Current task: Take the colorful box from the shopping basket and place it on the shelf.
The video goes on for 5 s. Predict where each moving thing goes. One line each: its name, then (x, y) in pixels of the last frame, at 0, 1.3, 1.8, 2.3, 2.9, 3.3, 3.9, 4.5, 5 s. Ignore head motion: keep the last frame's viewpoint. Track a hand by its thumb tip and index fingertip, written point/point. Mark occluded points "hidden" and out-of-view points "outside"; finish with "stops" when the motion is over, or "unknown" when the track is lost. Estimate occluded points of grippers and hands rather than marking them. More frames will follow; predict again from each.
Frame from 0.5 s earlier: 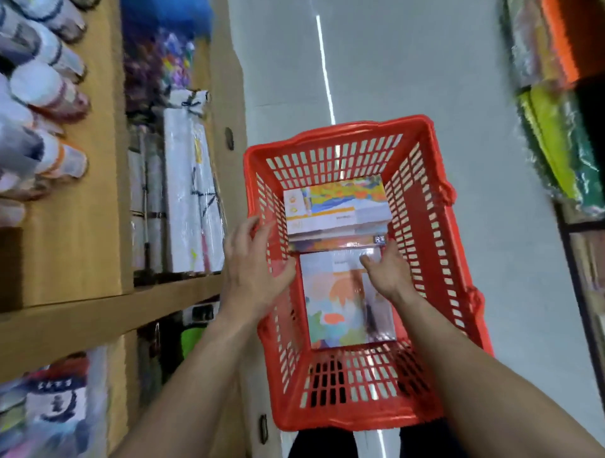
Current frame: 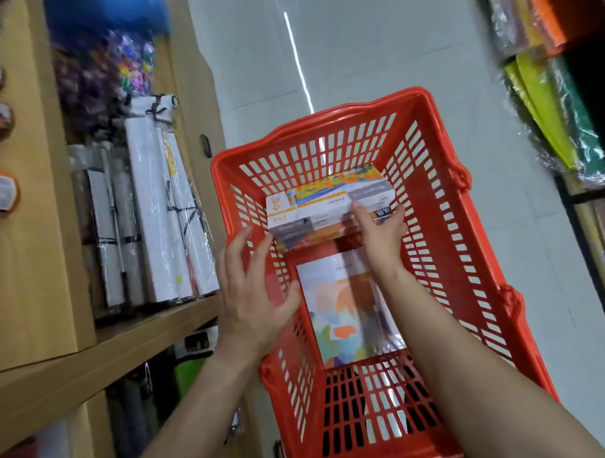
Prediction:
stack of colorful white-and-orange boxes: (329, 209) (326, 269) (370, 294) hidden hidden hidden hidden hidden hidden
left hand: (292, 278)/(267, 236) (291, 279)/(262, 239) (287, 282)/(263, 252) (535, 452)/(351, 295) unknown
right hand: (354, 203)/(396, 203) (319, 264)/(362, 219) (362, 288)/(396, 220) (593, 374)/(496, 184) unknown

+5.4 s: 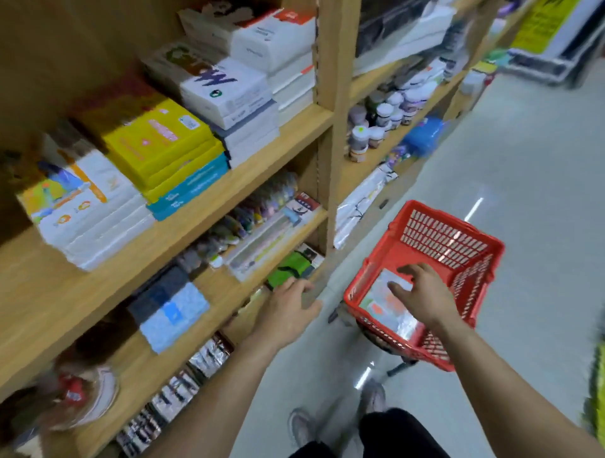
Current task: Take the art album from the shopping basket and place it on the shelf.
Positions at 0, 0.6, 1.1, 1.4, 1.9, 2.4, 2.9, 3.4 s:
art album with pastel abstract cover: (389, 303) (389, 303) (395, 296) (405, 288) (455, 240) (338, 227) outside outside
left hand: (320, 299)/(312, 286) (376, 267)/(363, 249) (368, 279)/(363, 263) (370, 278)/(364, 262) (401, 258)/(384, 243) (301, 254)/(277, 228) outside outside
right hand: (388, 285)/(396, 273) (411, 300)/(425, 303) (401, 302)/(410, 305) (411, 290)/(419, 294) (471, 244)/(472, 239) (373, 235)/(366, 188) (47, 303)/(42, 244) outside

